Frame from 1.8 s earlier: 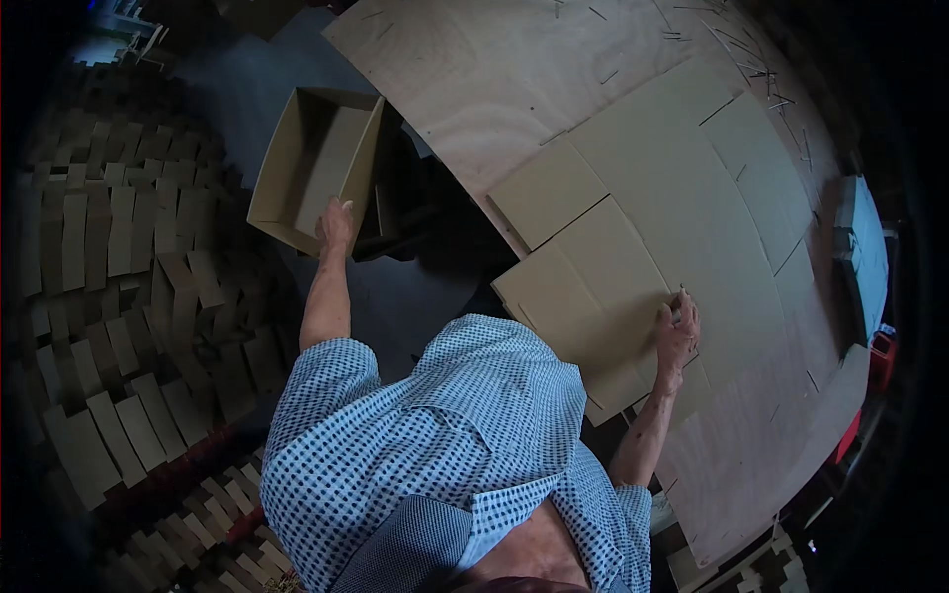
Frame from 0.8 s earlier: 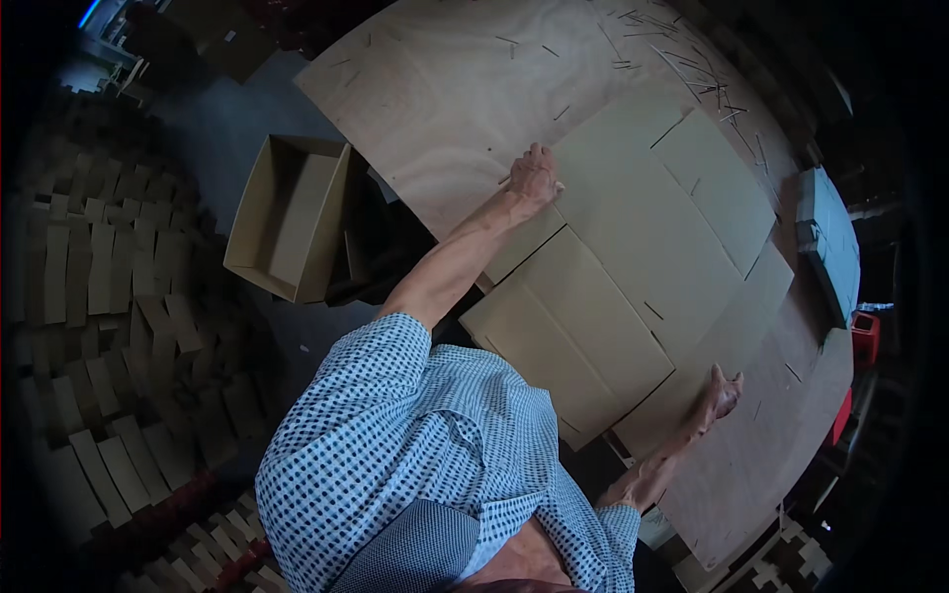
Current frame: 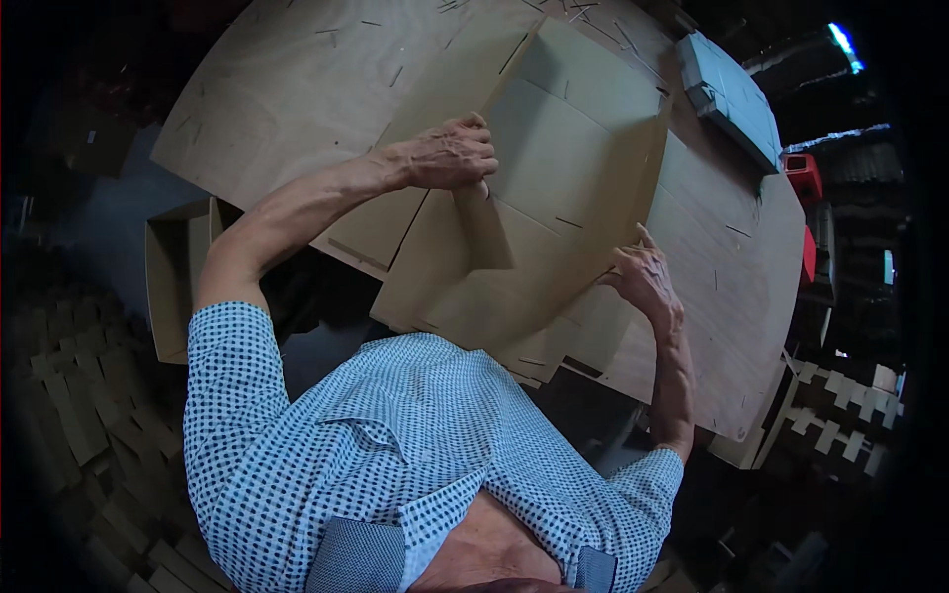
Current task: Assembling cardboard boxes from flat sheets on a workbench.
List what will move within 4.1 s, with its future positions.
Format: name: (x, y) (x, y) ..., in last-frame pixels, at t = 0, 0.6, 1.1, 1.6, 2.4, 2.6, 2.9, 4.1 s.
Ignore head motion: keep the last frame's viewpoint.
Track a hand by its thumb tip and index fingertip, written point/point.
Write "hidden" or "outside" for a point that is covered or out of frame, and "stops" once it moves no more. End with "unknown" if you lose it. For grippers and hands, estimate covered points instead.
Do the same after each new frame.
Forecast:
brown cardboard box: (549, 200) (573, 164) (579, 156) (577, 157) (577, 156) (573, 151) (573, 145) (546, 169)
left hand: (477, 187)/(475, 174) (508, 180)/(510, 171) (558, 203)/(562, 198) (550, 192)/(555, 188) (560, 203)/(569, 198) (555, 191)/(565, 188) (552, 182)/(560, 180) (388, 136)/(437, 136)
right hand: (607, 287)/(606, 262) (591, 233)/(606, 238) (586, 226)/(599, 226) (637, 267)/(662, 252) (610, 233)/(619, 219) (623, 282)/(641, 260) (573, 328)/(575, 300) (624, 262)/(624, 254)

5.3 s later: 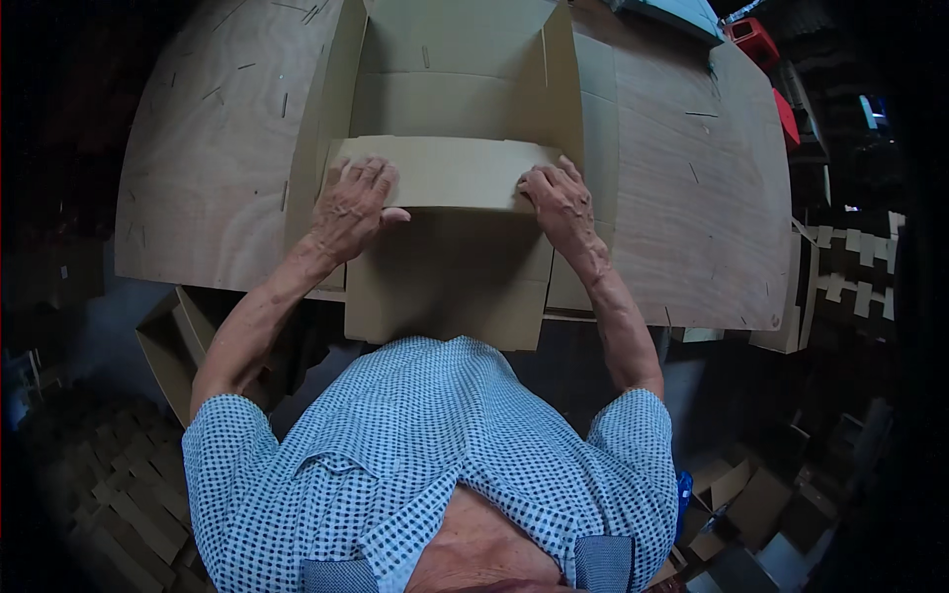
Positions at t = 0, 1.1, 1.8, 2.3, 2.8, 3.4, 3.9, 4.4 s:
brown cardboard box: (452, 126) (456, 142) (441, 232) (450, 245) (458, 262) (456, 251) (458, 274) (467, 262)
left hand: (403, 204)/(394, 163) (399, 242)/(391, 211) (386, 248)/(386, 239) (348, 142)/(358, 125) (364, 112)/(380, 126) (347, 102)/(371, 103) (379, 123)/(404, 151) (448, 161)/(457, 146)
right hand: (531, 189)/(530, 173) (517, 240)/(512, 220) (515, 261)/(509, 252) (564, 160)/(560, 145) (466, 182)/(468, 174) (541, 166)/(540, 162) (568, 224)/(562, 199) (538, 202)/(556, 175)

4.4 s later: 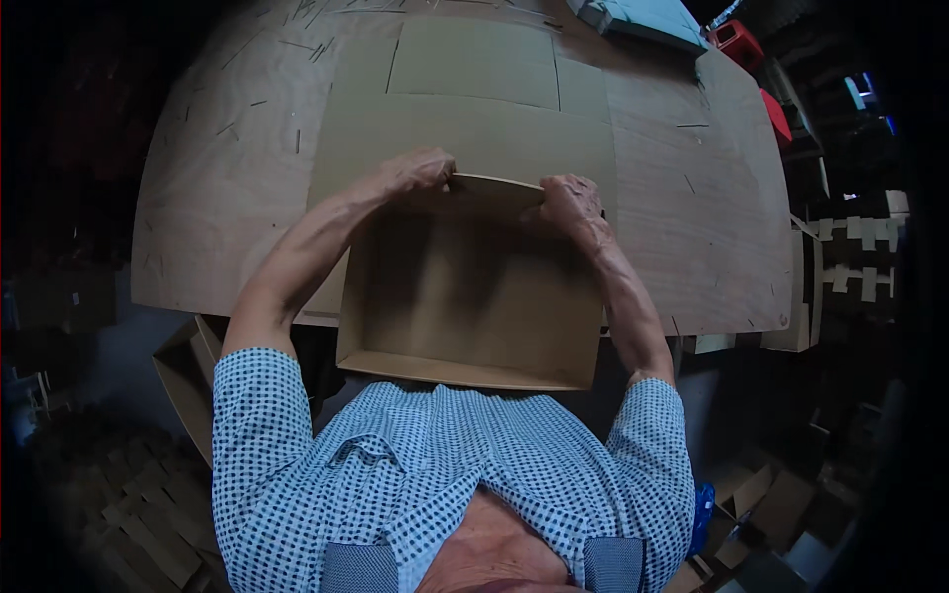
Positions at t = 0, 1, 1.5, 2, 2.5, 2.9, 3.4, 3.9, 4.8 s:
brown cardboard box: (472, 285) (429, 170) (451, 119) (207, 259) (168, 440) (175, 437) (181, 425) stops
brown cardboard box: (472, 136) (472, 136) (472, 136) (472, 136) (472, 136) (472, 136) (403, 202) (425, 181) (449, 178)
left hand: (441, 189)/(448, 174) (421, 240)/(419, 220) (433, 200)/(410, 203) (282, 292)/(283, 283) (191, 407)/(197, 414) (194, 408)/(198, 415) (292, 249)/(270, 238) (325, 199)/(296, 191) (356, 262)/(363, 232)
right hand: (532, 218)/(546, 189) (468, 213)/(481, 186) (511, 242)/(501, 204) (449, 186)/(436, 164) (506, 225)/(508, 208) (586, 230)/(617, 213) (582, 210)/(604, 196) (607, 193)/(627, 176) (565, 244)/(565, 238)

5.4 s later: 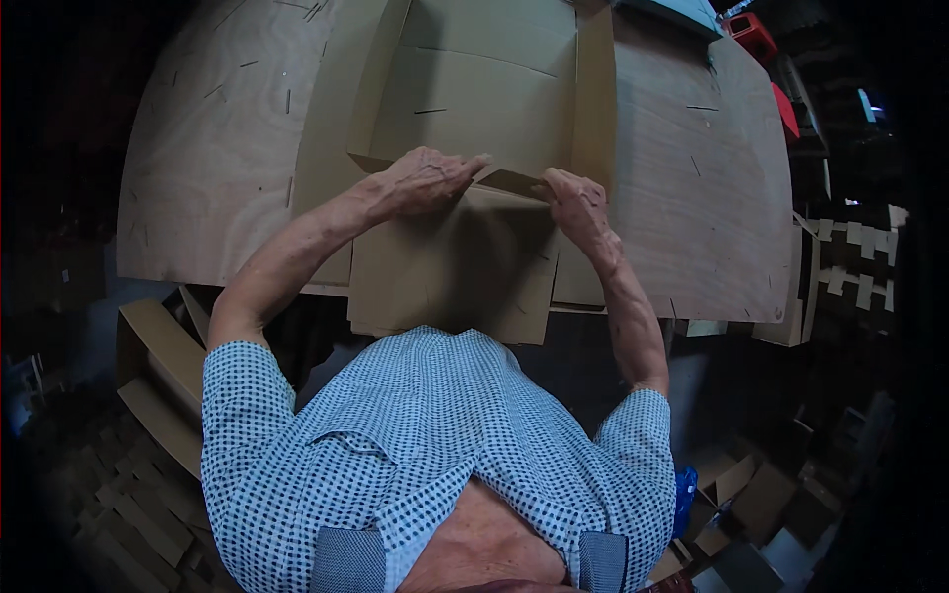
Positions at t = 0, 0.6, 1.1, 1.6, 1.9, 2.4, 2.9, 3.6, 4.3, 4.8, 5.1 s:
brown cardboard box: (482, 119) (475, 120) (477, 123) (495, 133) (504, 186) (482, 170) (480, 159) (491, 166) (481, 170) (462, 242) (470, 233)
left hand: (458, 182)/(468, 176) (470, 180)/(483, 178) (481, 172)/(491, 169) (477, 172)/(492, 172) (483, 236)/(484, 230) (376, 120)/(378, 97) (433, 230)/(420, 188) (435, 280)/(428, 241) (429, 259)/(426, 237) (392, 219)/(383, 205) (366, 120)/(363, 107)
right hand: (547, 191)/(552, 194) (517, 353)/(522, 326) (493, 326)/(498, 314) (584, 310)/(589, 286) (604, 274)/(618, 247) (610, 243)/(616, 222) (581, 206)/(590, 187) (545, 269)/(531, 243) (533, 255)/(523, 237) (537, 220)/(534, 212) (575, 136)/(569, 124)

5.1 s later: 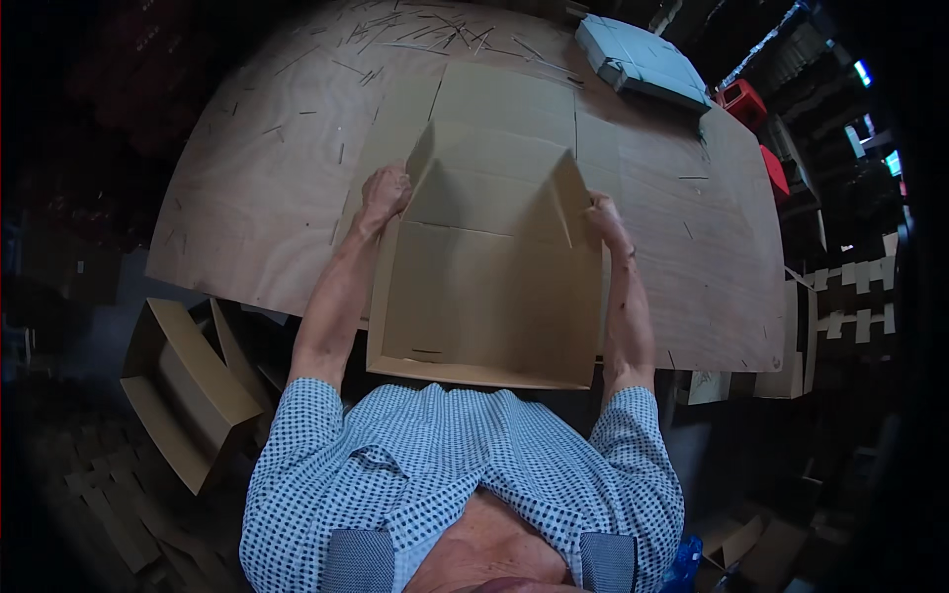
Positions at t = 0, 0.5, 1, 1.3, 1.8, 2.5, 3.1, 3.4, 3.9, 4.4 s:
brown cardboard box: (486, 289) (490, 305) (491, 292) (498, 284) (496, 303) (506, 272) (462, 183) (457, 199) (466, 215) (478, 150)
left hand: (405, 181)/(402, 171) (443, 202)/(443, 204) (408, 157)/(429, 179) (416, 162)/(436, 171) (427, 183)/(443, 191) (459, 201)/(459, 197) (487, 254)/(501, 259) (435, 245)/(431, 222) (381, 234)/(393, 225) (401, 209)/(390, 209)
right hand: (578, 206)/(573, 197) (485, 235)/(485, 226) (506, 212)/(504, 203) (644, 226)/(637, 219) (609, 226)/(591, 230) (562, 205)/(585, 175) (494, 234)/(509, 212) (487, 243)/(500, 220) (493, 246)/(509, 231) (501, 215)/(514, 204)

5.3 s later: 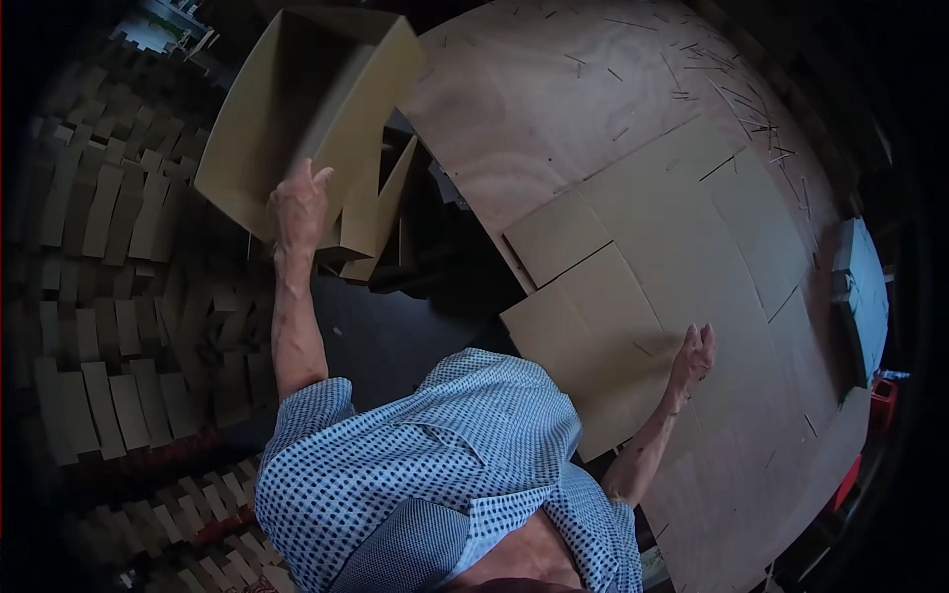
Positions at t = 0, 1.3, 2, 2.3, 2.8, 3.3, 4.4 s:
brown cardboard box: (304, 126) (325, 164) stops
brown cardboard box: (675, 282) (682, 286) (694, 296) (716, 280) (721, 274) (721, 275) (709, 302)
left hand: (326, 170)/(308, 168) (599, 200)/(590, 172) (608, 264)/(626, 268) (656, 255)/(665, 246) (689, 300)/(699, 308) (690, 294)/(697, 299) (632, 187)/(652, 201)
right hand: (693, 328)/(709, 326) (733, 398)/(745, 411) (670, 410)/(673, 400) (709, 359)/(715, 365) (643, 340)/(662, 325) (626, 442)/(642, 443) (704, 409)/(720, 409)

